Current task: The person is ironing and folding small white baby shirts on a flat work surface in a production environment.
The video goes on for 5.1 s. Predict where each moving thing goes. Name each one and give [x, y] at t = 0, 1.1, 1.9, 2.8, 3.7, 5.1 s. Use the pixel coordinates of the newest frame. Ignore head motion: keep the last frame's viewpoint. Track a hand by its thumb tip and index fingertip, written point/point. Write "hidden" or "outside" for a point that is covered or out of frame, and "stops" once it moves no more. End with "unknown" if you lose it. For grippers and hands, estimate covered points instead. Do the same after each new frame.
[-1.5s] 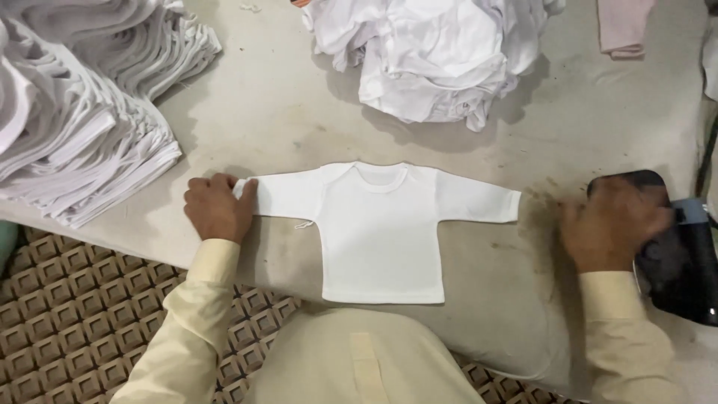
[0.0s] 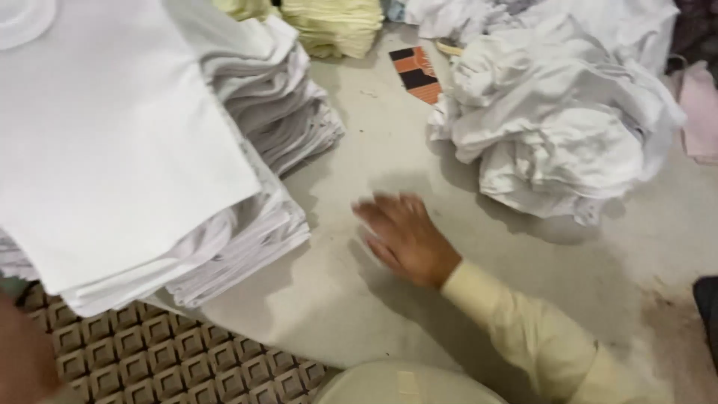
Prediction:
white long-sleeved baby shirt: hidden [637, 240] [442, 327] [398, 394] [493, 402] [503, 326]
right hand: [370, 234]/[356, 202] [611, 259]/[609, 246] [482, 385]/[487, 372] outside outside [619, 275]/[614, 252]

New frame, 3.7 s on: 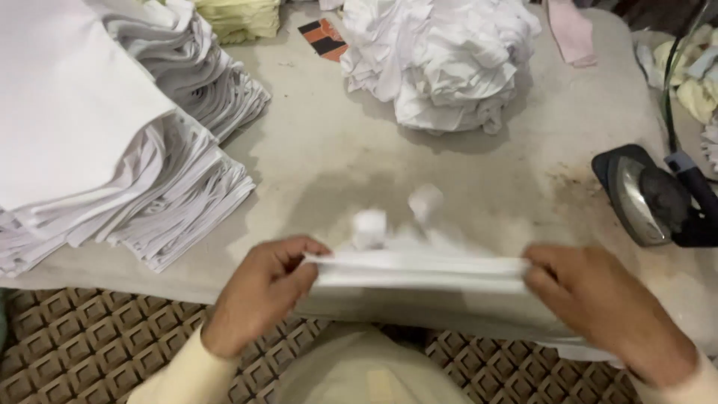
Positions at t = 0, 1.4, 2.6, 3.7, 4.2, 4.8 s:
white long-sleeved baby shirt: [409, 256] [440, 236] [428, 233] [438, 233] stops
left hand: [324, 261]/[341, 261] [340, 166]/[327, 167] [316, 200]/[296, 196] [440, 246]/[419, 204] [452, 193]/[458, 180] [448, 179]/[440, 187]
right hand: [530, 264]/[528, 280] [528, 169]/[522, 153] [419, 189]/[404, 179] [427, 292]/[417, 281] [553, 203]/[572, 182] [554, 192]/[555, 175]

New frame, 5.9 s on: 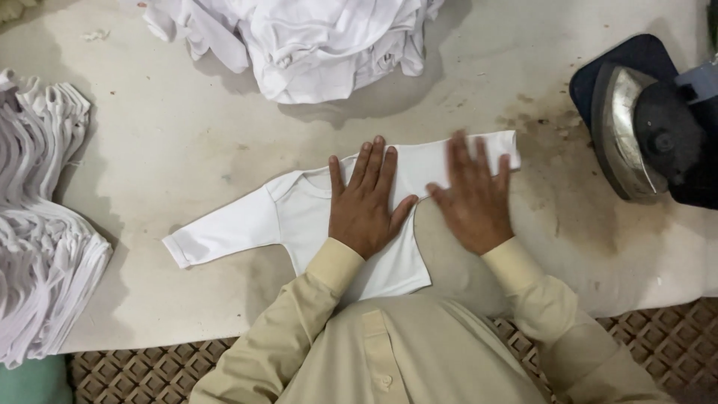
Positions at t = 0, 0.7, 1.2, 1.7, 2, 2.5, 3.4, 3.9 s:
black and steel steam iron: [656, 137] [611, 140] [411, 180] [368, 171] [336, 191] [239, 230] [291, 236] [297, 289]
left hand: [418, 197]/[393, 150] [416, 199]/[390, 150] [432, 284]/[424, 282] [309, 264]/[298, 247] [197, 245]/[188, 240] [172, 270]/[157, 251] [168, 270]/[136, 262] [170, 272]/[133, 266]
right hand: [426, 188]/[447, 146] [619, 135]/[624, 100] [378, 180]/[367, 150] [337, 153]/[332, 116] [309, 203]/[285, 175] [207, 256]/[178, 233] [259, 200]/[270, 168] [269, 275]/[264, 237]

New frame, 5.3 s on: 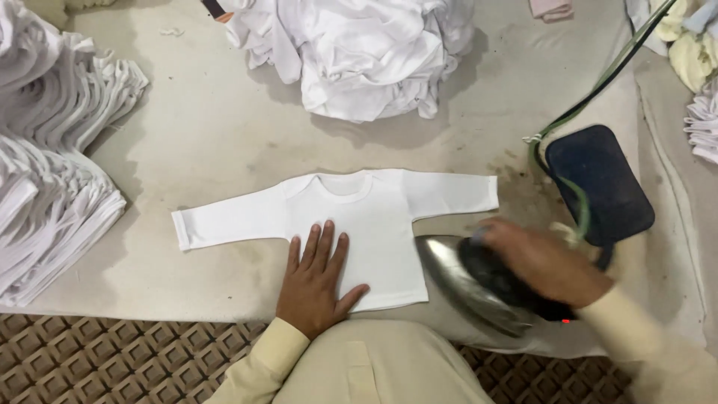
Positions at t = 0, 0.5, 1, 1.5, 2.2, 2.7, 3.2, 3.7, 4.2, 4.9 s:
black and steel steam iron: [494, 281] [593, 193] [646, 189] [632, 190] stops
white long-sleeved baby shirt: [353, 241] [353, 241] [353, 241] [353, 241] [213, 279] outside outside outside hidden hidden
white long-sleeved baby shirt: hidden hidden hidden hidden hidden hidden hidden [379, 29] [375, 45] [367, 249]
left hand: [368, 286]/[347, 235] [362, 283]/[346, 236] [363, 281]/[347, 234] [255, 205]/[232, 180] outside outside outside [236, 280]/[235, 265] [316, 241]/[315, 230] [336, 296]/[340, 274]
right hand: [496, 242]/[479, 228] [613, 141]/[619, 154] [700, 115]/[700, 137] [495, 167]/[499, 143] [390, 189]/[383, 184] outside [187, 199]/[164, 173] [415, 55]/[411, 44] [399, 99]/[397, 78] [388, 283]/[394, 269]

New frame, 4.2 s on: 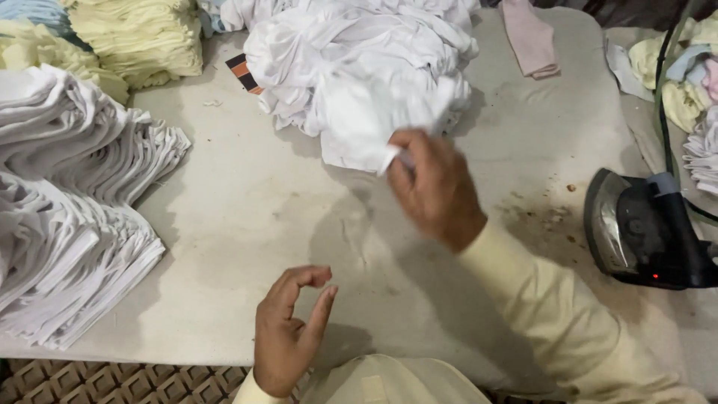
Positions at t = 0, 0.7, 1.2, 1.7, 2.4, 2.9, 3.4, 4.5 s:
white long-sleeved baby shirt: [376, 118] [376, 295] [359, 294] [400, 281] [365, 231] [380, 288] [377, 286] [363, 284]
left hand: [328, 287]/[327, 277] [347, 342]/[351, 320] [280, 333]/[288, 304] [261, 312]/[246, 260] [275, 284]/[289, 261] [314, 316]/[316, 310] [240, 268]/[230, 276] [246, 271]/[216, 258]
right hand: [397, 161]/[395, 144] [397, 328]/[403, 314] [437, 357]/[413, 328] [521, 316]/[520, 256] [468, 271]/[449, 258] [438, 299]/[431, 282] [482, 228]/[486, 215] [347, 242]/[333, 232]

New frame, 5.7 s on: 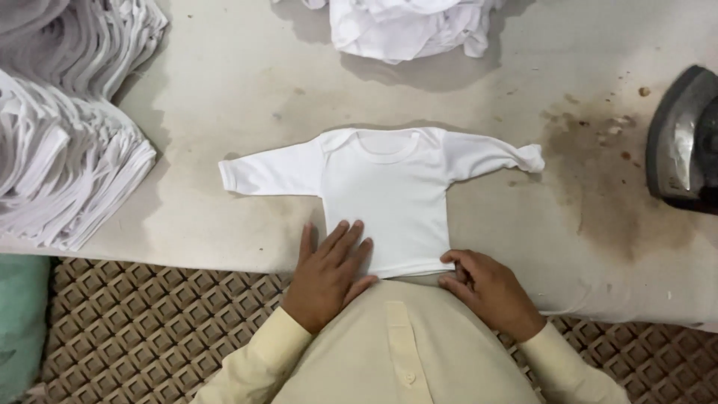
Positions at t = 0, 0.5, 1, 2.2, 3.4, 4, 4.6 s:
black and steel steam iron: [689, 140] [689, 140] [689, 140] [689, 140] [421, 129] [380, 147] [254, 176]
white long-sleeved baby shirt: [385, 204] [395, 203] [391, 203] [384, 202] [384, 202] [373, 202] [348, 210]
left hand: [376, 278]/[368, 243] [411, 146]/[415, 133] [399, 134]/[396, 144] [460, 176]/[441, 127] [367, 163]/[352, 128] [230, 180]/[229, 163] [177, 188]/[169, 179]
right hand: [444, 282]/[444, 262] [558, 139]/[586, 122] [547, 153]/[554, 120] [500, 160]/[529, 126] [400, 101]/[423, 83] [361, 153]/[360, 127] [209, 180]/[212, 157]

